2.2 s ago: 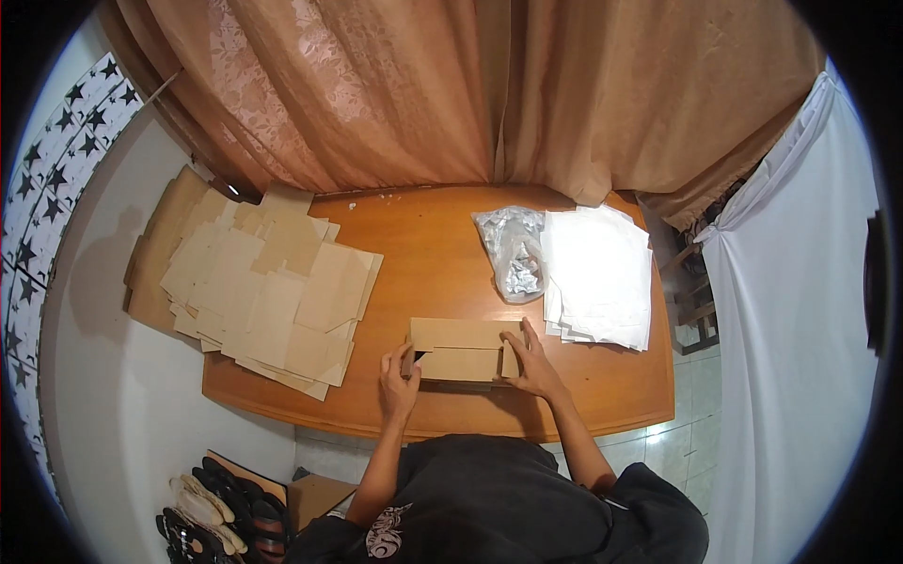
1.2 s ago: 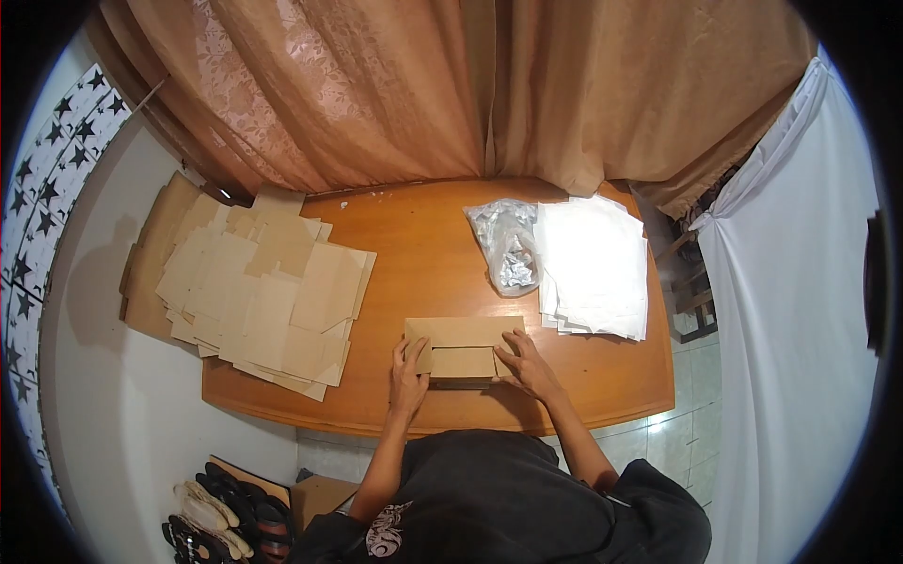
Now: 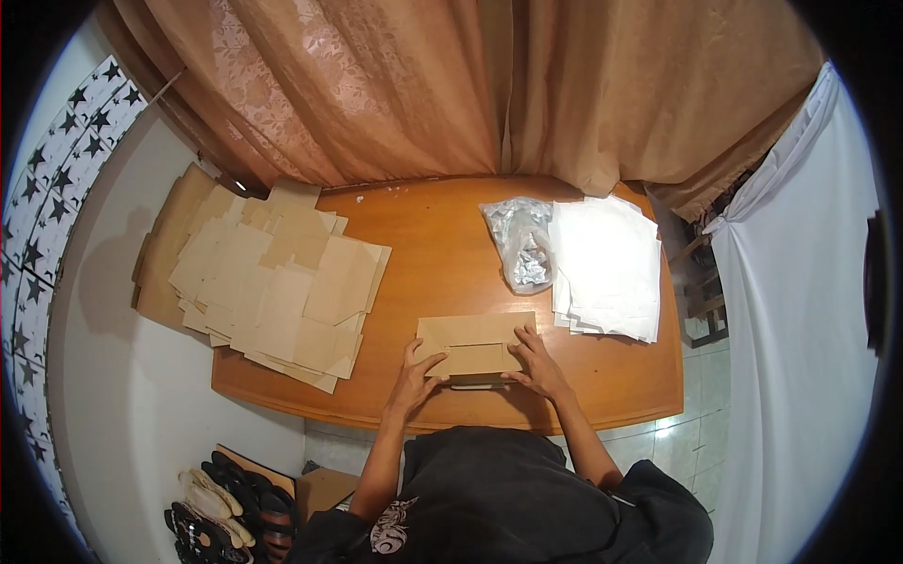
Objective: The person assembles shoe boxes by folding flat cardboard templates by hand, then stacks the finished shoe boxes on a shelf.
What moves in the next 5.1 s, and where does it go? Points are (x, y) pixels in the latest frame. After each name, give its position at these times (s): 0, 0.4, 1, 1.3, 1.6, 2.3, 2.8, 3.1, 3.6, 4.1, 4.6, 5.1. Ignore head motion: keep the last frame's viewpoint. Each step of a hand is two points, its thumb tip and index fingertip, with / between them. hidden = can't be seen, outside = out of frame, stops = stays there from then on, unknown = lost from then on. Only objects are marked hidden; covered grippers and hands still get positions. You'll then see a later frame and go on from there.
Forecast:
brown cardboard shoe box: (476, 347) (475, 347) (472, 333) (470, 304) (472, 329) (471, 327) (469, 318) (458, 301) (479, 338) stops
left hand: (445, 380)/(444, 355) (452, 377)/(442, 345) (445, 365)/(400, 328) (438, 351)/(392, 331) (425, 356)/(410, 344) (394, 350)/(409, 348) (422, 356)/(454, 376) (380, 307)/(380, 305) (423, 374)/(418, 346) (430, 365)/(420, 345) (425, 368)/(412, 355) (432, 383)/(418, 360)
right hand: (504, 377)/(512, 349) (505, 377)/(513, 349) (511, 357)/(534, 329) (511, 351)/(537, 319) (512, 355)/(538, 327) (512, 351)/(528, 333) (526, 339)/(550, 331) (511, 346)/(527, 335) (519, 371)/(534, 331) (532, 316)/(550, 294) (522, 305)/(531, 308) (530, 339)/(544, 325)

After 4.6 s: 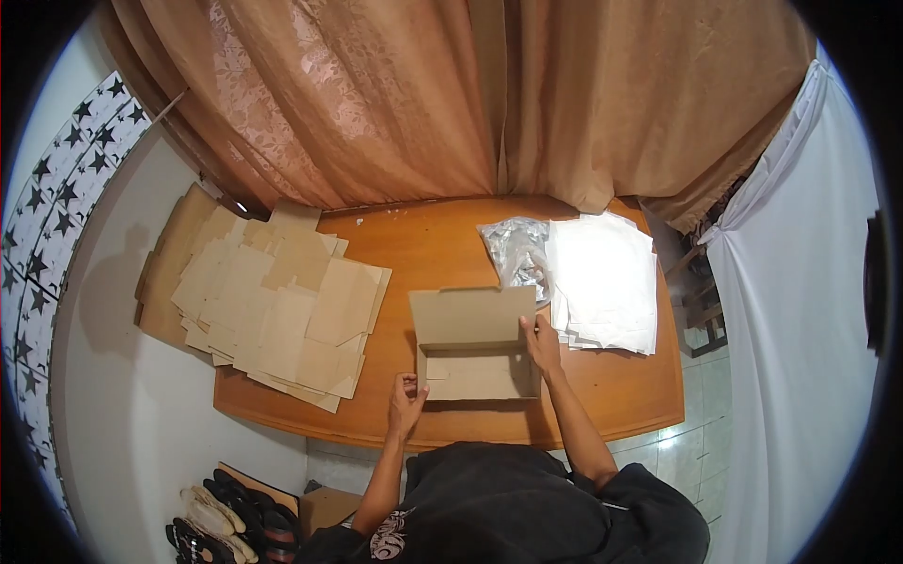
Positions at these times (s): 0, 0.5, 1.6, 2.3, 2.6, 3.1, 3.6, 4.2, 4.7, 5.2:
white paper sheet: (604, 281) (604, 281) (604, 281) (604, 281) (604, 281) (608, 280) (607, 275) (592, 301) (477, 365) (481, 381)
left hand: (427, 387)/(414, 374) (434, 401)/(419, 379) (423, 396)/(402, 377) (496, 440)/(496, 435) (558, 397)/(554, 395) (607, 324)/(604, 321) (608, 323)/(607, 315) (560, 321)/(554, 318) (425, 376)/(419, 370) (423, 388)/(416, 382)
right hand: (520, 323)/(530, 326) (529, 355)/(542, 342) (525, 389)/(552, 362) (568, 427)/(591, 403) (608, 389)/(618, 371) (632, 330)/(632, 315) (631, 321)/(628, 315) (615, 322)/(629, 288) (529, 358)/(543, 337) (540, 354)/(549, 351)

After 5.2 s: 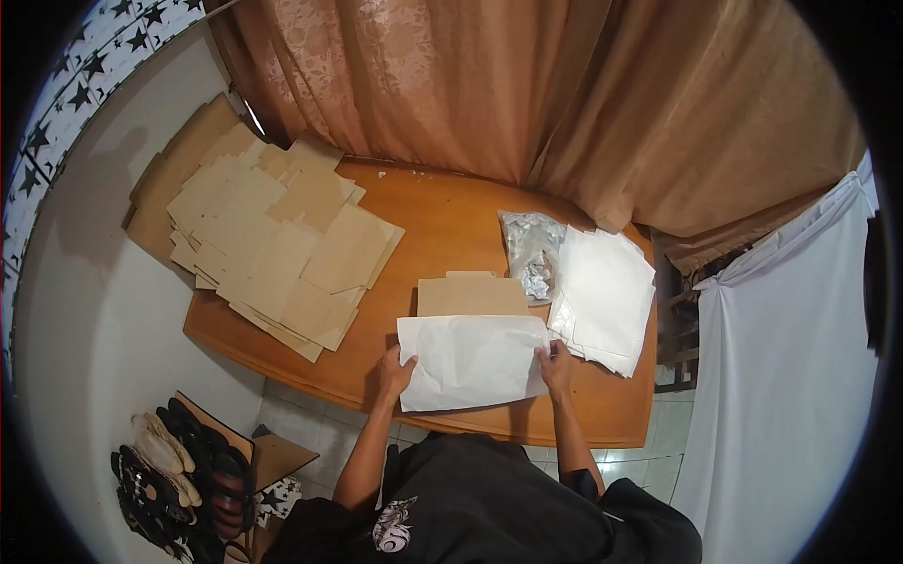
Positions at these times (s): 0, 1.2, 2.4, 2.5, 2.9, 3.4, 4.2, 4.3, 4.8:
brown cardboard shoe box: (471, 300) (471, 300) (471, 300) (471, 300) (471, 300) (471, 300) (471, 300) (471, 300) (483, 334)
small silica gel packet: hidden hidden hidden hidden hidden (535, 309) (516, 323) (471, 362) (471, 362)
left hand: (416, 357)/(410, 349) (456, 379)/(449, 343) (458, 360)/(450, 337) (459, 363)/(444, 347) (457, 364)/(443, 348) (489, 325)/(487, 323) (466, 321)/(466, 318) (445, 317)/(444, 314) (416, 307)/(405, 309)
right hand: (535, 350)/(543, 349) (496, 360)/(498, 334) (485, 362)/(491, 350) (485, 365)/(496, 350) (483, 367)/(493, 345) (543, 306)/(545, 297) (522, 308)/(527, 308) (518, 315)/(519, 318) (539, 303)/(529, 304)

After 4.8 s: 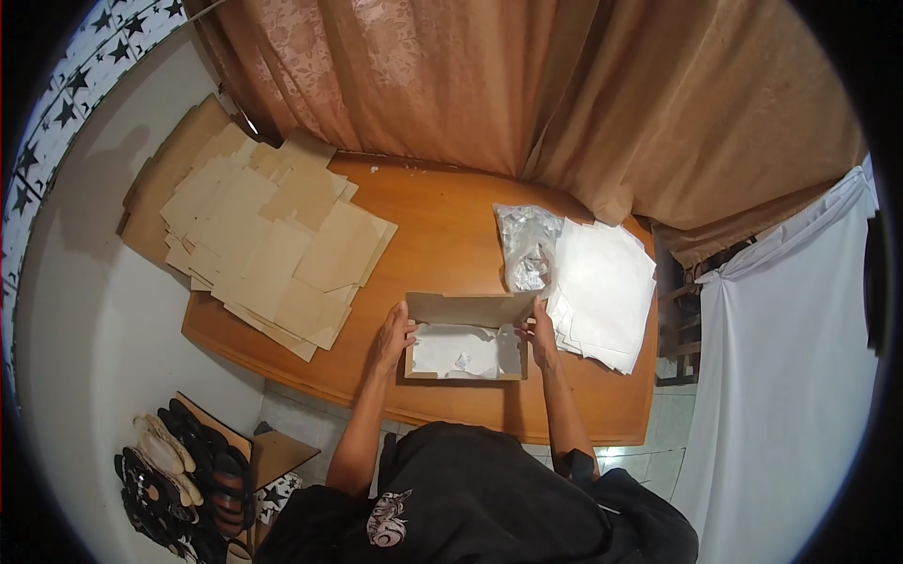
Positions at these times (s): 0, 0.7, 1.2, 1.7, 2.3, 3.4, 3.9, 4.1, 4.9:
brown cardboard shoe box: (467, 338) (465, 351) (470, 345) (471, 340) (473, 336) (459, 362) (375, 399) (292, 438) hidden
left hand: (406, 306)/(397, 307) (420, 363)/(402, 334) (431, 374)/(417, 348) (436, 369)/(421, 348) (438, 365)/(428, 347) (491, 417)/(445, 394) (441, 450)/(375, 446) (385, 486)/(309, 487) unknown
right hand: (533, 299)/(524, 301) (494, 372)/(513, 348) (483, 380)/(494, 364) (486, 371)/(505, 353) (493, 370)/(500, 354) (511, 392)/(502, 366) (454, 423)/(449, 375) (395, 444)/(379, 401) unknown

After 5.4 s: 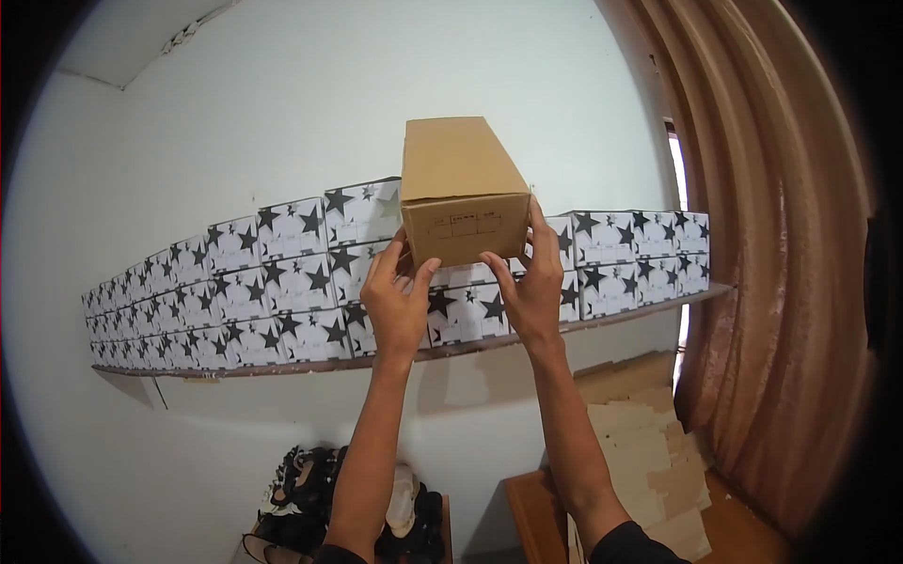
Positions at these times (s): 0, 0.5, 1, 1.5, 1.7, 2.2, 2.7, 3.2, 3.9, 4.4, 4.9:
brown cardboard shoe box: (463, 193) (452, 196) (448, 199) (444, 203) (444, 203) hidden hidden hidden hidden hidden hidden
brown cardboard shoe box template: (668, 545) (668, 545) (668, 545) (668, 545) (668, 545) (668, 545) (652, 552) (654, 556) (661, 559) outside hidden
left hand: (434, 262)/(405, 231) (428, 225)/(410, 200) (442, 249)/(432, 227) (454, 314)/(436, 291) (489, 419)/(484, 400) (542, 544)/(541, 540) (599, 557)/(601, 546) (602, 560)/(607, 545) (626, 541)/(629, 539) (656, 535)/(659, 531) outside
right hand: (488, 254)/(534, 197) (475, 219)/(504, 182) (461, 252)/(473, 218) (485, 306)/(495, 265) (516, 393)/(525, 365) (567, 561)/(577, 550) outside outside outside outside unknown

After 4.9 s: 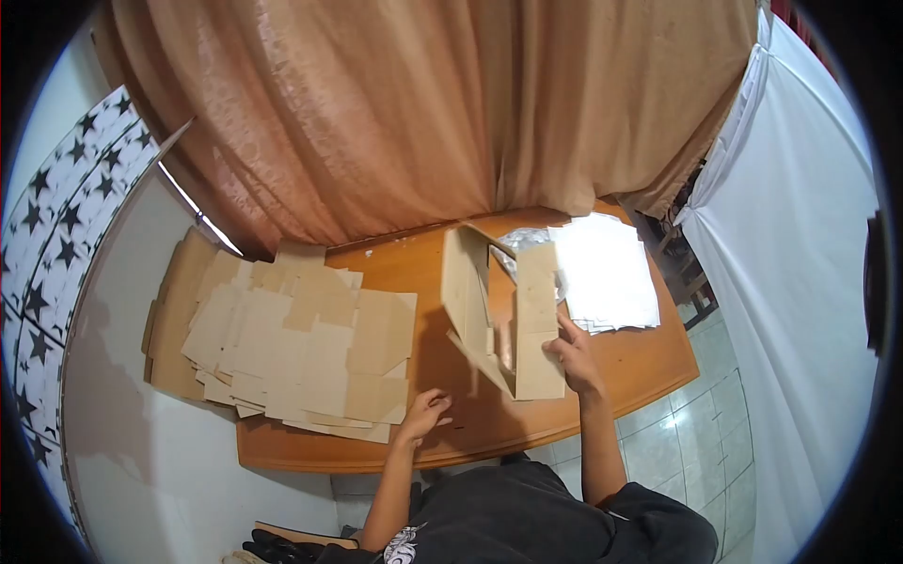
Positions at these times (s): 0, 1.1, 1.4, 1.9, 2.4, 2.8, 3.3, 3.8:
brown cardboard shoe box template: (501, 313) (537, 340) (530, 352) (526, 351) (526, 353) (526, 351) (525, 347) (521, 344)
left hand: (449, 396)/(454, 400) (477, 364)/(465, 352) (487, 361)/(477, 348) (523, 377)/(496, 352) (495, 348)/(475, 317) (509, 358)/(479, 315) (539, 407)/(508, 362) (480, 333)/(440, 323)
right hand: (548, 346)/(542, 310) (573, 340)/(565, 321) (556, 356)/(555, 328) (542, 365)/(543, 329) (532, 379)/(529, 342) (525, 381)/(526, 345) (519, 371)/(518, 333) (533, 353)/(543, 324)

